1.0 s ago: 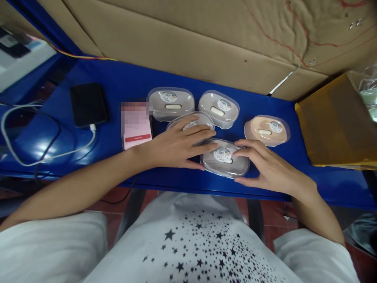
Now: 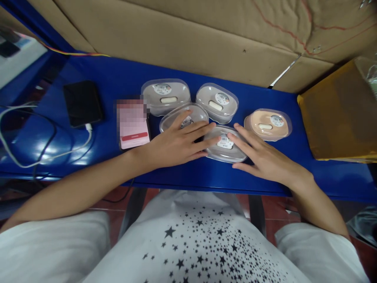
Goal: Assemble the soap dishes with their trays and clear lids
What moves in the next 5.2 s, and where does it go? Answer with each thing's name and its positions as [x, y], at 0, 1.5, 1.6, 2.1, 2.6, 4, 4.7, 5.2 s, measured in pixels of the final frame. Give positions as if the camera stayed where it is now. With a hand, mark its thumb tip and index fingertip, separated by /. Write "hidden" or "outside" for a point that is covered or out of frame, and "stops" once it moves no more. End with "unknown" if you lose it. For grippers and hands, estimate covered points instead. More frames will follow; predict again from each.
gray slotted soap tray: [216, 105] [216, 105] [216, 105] [214, 103] [237, 89] [263, 93] stops
gray slotted soap tray: [184, 122] [184, 122] [184, 122] [184, 122] [184, 122] [184, 122] [185, 130] [195, 136]
gray slotted soap tray: [167, 99] [167, 99] [167, 99] [167, 99] [169, 97] [169, 69] [164, 69] [164, 69]
peach slotted soap tray: [267, 126] [267, 126] [267, 126] [267, 126] [267, 126] [278, 106] [294, 106] [294, 106]
clear lid with sticker: [226, 143] [226, 143] [226, 143] [226, 143] [226, 143] [226, 143] [227, 144] [251, 107]
clear lid with sticker: [218, 101] [225, 94] [231, 88] [240, 90] stops
clear lid with sticker: [165, 94] [165, 94] [161, 90] [156, 74] [139, 74] stops
clear lid with sticker: [184, 118] [152, 72] [140, 78] stops
left hand: [203, 151]/[220, 141] [167, 77]/[168, 66] [172, 104]/[173, 80] [164, 87]/[163, 77] [170, 106]/[174, 103] [168, 91]/[174, 83] [193, 152]/[196, 130] [191, 144]/[206, 140]
right hand: [234, 167]/[227, 135] [224, 105]/[222, 93] [231, 97]/[229, 86] [213, 120]/[210, 108] [250, 88]/[244, 84] [284, 109]/[276, 109] [232, 162]/[221, 130] [240, 128]/[242, 101]

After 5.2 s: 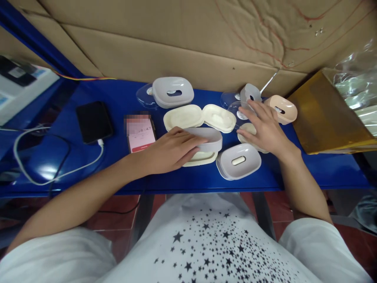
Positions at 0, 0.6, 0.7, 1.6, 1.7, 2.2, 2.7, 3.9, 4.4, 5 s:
gray slotted soap tray: [239, 161] [228, 155] [228, 149] [210, 122] [212, 122] [213, 128] [219, 128] [218, 141] [212, 150] [216, 153]
gray slotted soap tray: [201, 141] [164, 96] [167, 97] [164, 104] stops
clear lid with sticker: [244, 112] [245, 119] [245, 119] [245, 119] [245, 119] [226, 114] [222, 99] stops
cream soap dish base: [199, 157] [199, 157] [199, 157] [190, 151] [191, 152] [195, 142] [191, 137] [184, 130] stops
cream soap dish base: hidden [233, 158] [233, 158] [233, 158] [233, 158] [233, 158] [233, 158] [233, 158] [212, 157] [216, 161]
left hand: [197, 149]/[209, 144] [172, 107]/[177, 102] [173, 109]/[180, 103] [194, 145]/[202, 138] [195, 145]/[203, 136] [202, 160]/[216, 153] [196, 144]/[208, 127] [199, 160]/[208, 145] [198, 168]/[207, 149] [183, 144]/[180, 142]
right hand: [237, 131]/[236, 108] [231, 172]/[219, 162] [228, 163]/[217, 154] [240, 123]/[230, 126] [236, 124]/[228, 124] [228, 131]/[227, 119] [228, 141]/[221, 126] [226, 155]/[217, 140] [215, 166]/[204, 153] [255, 132]/[254, 131]

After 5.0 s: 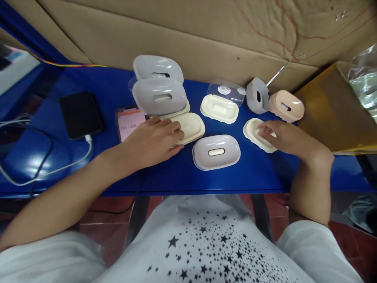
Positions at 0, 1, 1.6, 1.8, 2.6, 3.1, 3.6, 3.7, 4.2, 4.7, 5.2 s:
gray slotted soap tray: [216, 152] [212, 149] [201, 140] [203, 142] [209, 146] [211, 153] [209, 153] [209, 153] [206, 148] [207, 143] [206, 143]
clear lid with sticker: [225, 93] [225, 93] [225, 93] [225, 93] [214, 131] [209, 149] [207, 150] [207, 150] [205, 145] [206, 140] [205, 140]
cream soap dish base: [260, 134] [264, 133] [268, 128] [266, 126] [263, 135] stops
cream soap dish base: [185, 128] [250, 143] stops
cream soap dish base: [216, 160] [214, 159] [202, 150] [205, 152] [210, 156] hidden hidden hidden hidden hidden hidden
left hand: [181, 142]/[177, 139] [204, 171]/[200, 162] [195, 153]/[195, 144] [197, 157]/[198, 149] [198, 158]/[218, 136] [197, 161]/[216, 140] [201, 168]/[215, 133] [201, 167]/[214, 133] [201, 161]/[211, 127] stops
right hand: [258, 131]/[257, 129] [265, 147]/[261, 141] [268, 143]/[266, 136] [271, 138]/[269, 130] [225, 147]/[219, 118] [219, 171]/[210, 138] [213, 170]/[211, 136] [213, 168]/[211, 135] [211, 164]/[212, 136] [214, 161]/[209, 130] [215, 162]/[209, 133]

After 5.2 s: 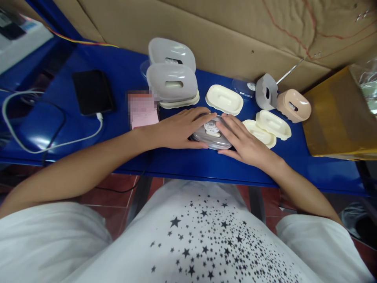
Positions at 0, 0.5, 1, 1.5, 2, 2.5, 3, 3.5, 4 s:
gray slotted soap tray: [212, 134] [212, 133] [211, 132] [209, 114] [205, 113] stops
gray slotted soap tray: [266, 92] [266, 92] [266, 92] [266, 92] [269, 91] [232, 135] [225, 146] [225, 147] [224, 150]
clear lid with sticker: [212, 130] [212, 129] [211, 128] [208, 110] [205, 110] stops
clear lid with sticker: [245, 88] [245, 88] [245, 88] [245, 88] [245, 88] [245, 88] [245, 88] [245, 88] [258, 101]
cream soap dish base: [259, 134] [259, 134] [259, 134] [255, 132] [224, 149] [222, 152] [223, 158] hidden hidden
left hand: [208, 148]/[218, 117] [206, 146]/[220, 115] [205, 143]/[218, 113] [205, 129]/[217, 104] [207, 163]/[208, 158] [207, 155]/[226, 148] [208, 161]/[217, 150] [206, 161]/[218, 151] [209, 161]/[211, 153]
right hand: [219, 152]/[218, 121] [218, 152]/[213, 122] [217, 149]/[211, 122] [249, 144]/[244, 143] [260, 110]/[261, 107] [254, 116]/[247, 118] [238, 165]/[225, 139] [246, 116]/[250, 98] [246, 111]/[255, 93]

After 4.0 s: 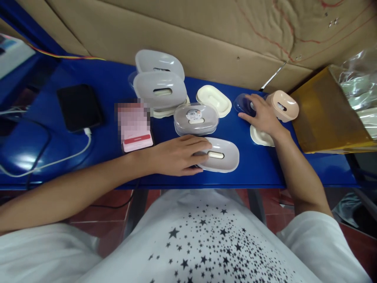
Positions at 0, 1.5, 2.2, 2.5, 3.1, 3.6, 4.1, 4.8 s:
gray slotted soap tray: [217, 155] [218, 157] [247, 116] stops
gray slotted soap tray: [160, 90] [160, 90] [160, 90] [161, 91] [207, 139] [214, 147] [210, 142] [209, 142]
clear lid with sticker: [247, 105] [220, 155] [249, 113] stops
cream soap dish base: [214, 101] [214, 101] [256, 104] [209, 143] [216, 154] [216, 159] [211, 154] hidden
left hand: [203, 168]/[205, 159] [203, 170]/[205, 160] [190, 124]/[203, 106] [170, 107]/[166, 99] [199, 152]/[202, 150] [209, 167]/[209, 156] [201, 158]/[211, 151] [169, 103]/[163, 81]
right hand: [237, 114]/[244, 95] [236, 122]/[224, 107] [261, 109]/[259, 109] [224, 166]/[214, 175] [234, 135]/[223, 128] [224, 170]/[213, 135] [218, 161]/[210, 135] [221, 147]/[211, 137]

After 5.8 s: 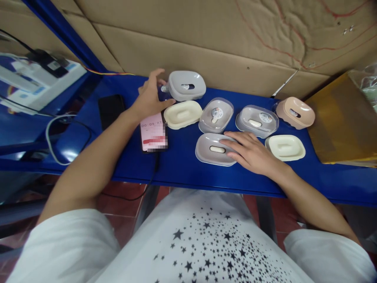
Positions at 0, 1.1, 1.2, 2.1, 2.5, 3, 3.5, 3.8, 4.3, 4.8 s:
gray slotted soap tray: [216, 149] [217, 150] [217, 150] [218, 150] [219, 149] [219, 150] [220, 143] [232, 125] stops
gray slotted soap tray: [187, 86] [196, 94] [196, 94] [196, 94] [196, 94] [196, 94] [196, 94] [196, 94] [196, 94] [192, 104]
clear lid with sticker: [160, 88] [223, 139] [219, 141] [217, 145] [218, 145] [219, 146] [220, 139] [233, 121] [236, 119] [236, 119]
cream soap dish base: [183, 114] [183, 114] [183, 114] [183, 114] [183, 114] [183, 114] [183, 114] [190, 118] [205, 145] [205, 152]
left hand: [175, 103]/[163, 73] [200, 147]/[214, 115] [202, 148]/[216, 122] [206, 158]/[218, 141] [208, 160]/[217, 140] [207, 158]/[218, 138] [210, 154]/[218, 129] [197, 131]/[203, 111] [204, 156]/[213, 141] [193, 121]/[194, 104]
right hand: [228, 154]/[219, 143] [228, 164]/[241, 127] [227, 162]/[222, 138] [226, 168]/[215, 143] [225, 165]/[214, 142] [221, 169]/[215, 142] [221, 158]/[218, 134] [236, 137]/[235, 117] [224, 154]/[214, 142] [217, 170]/[214, 162]

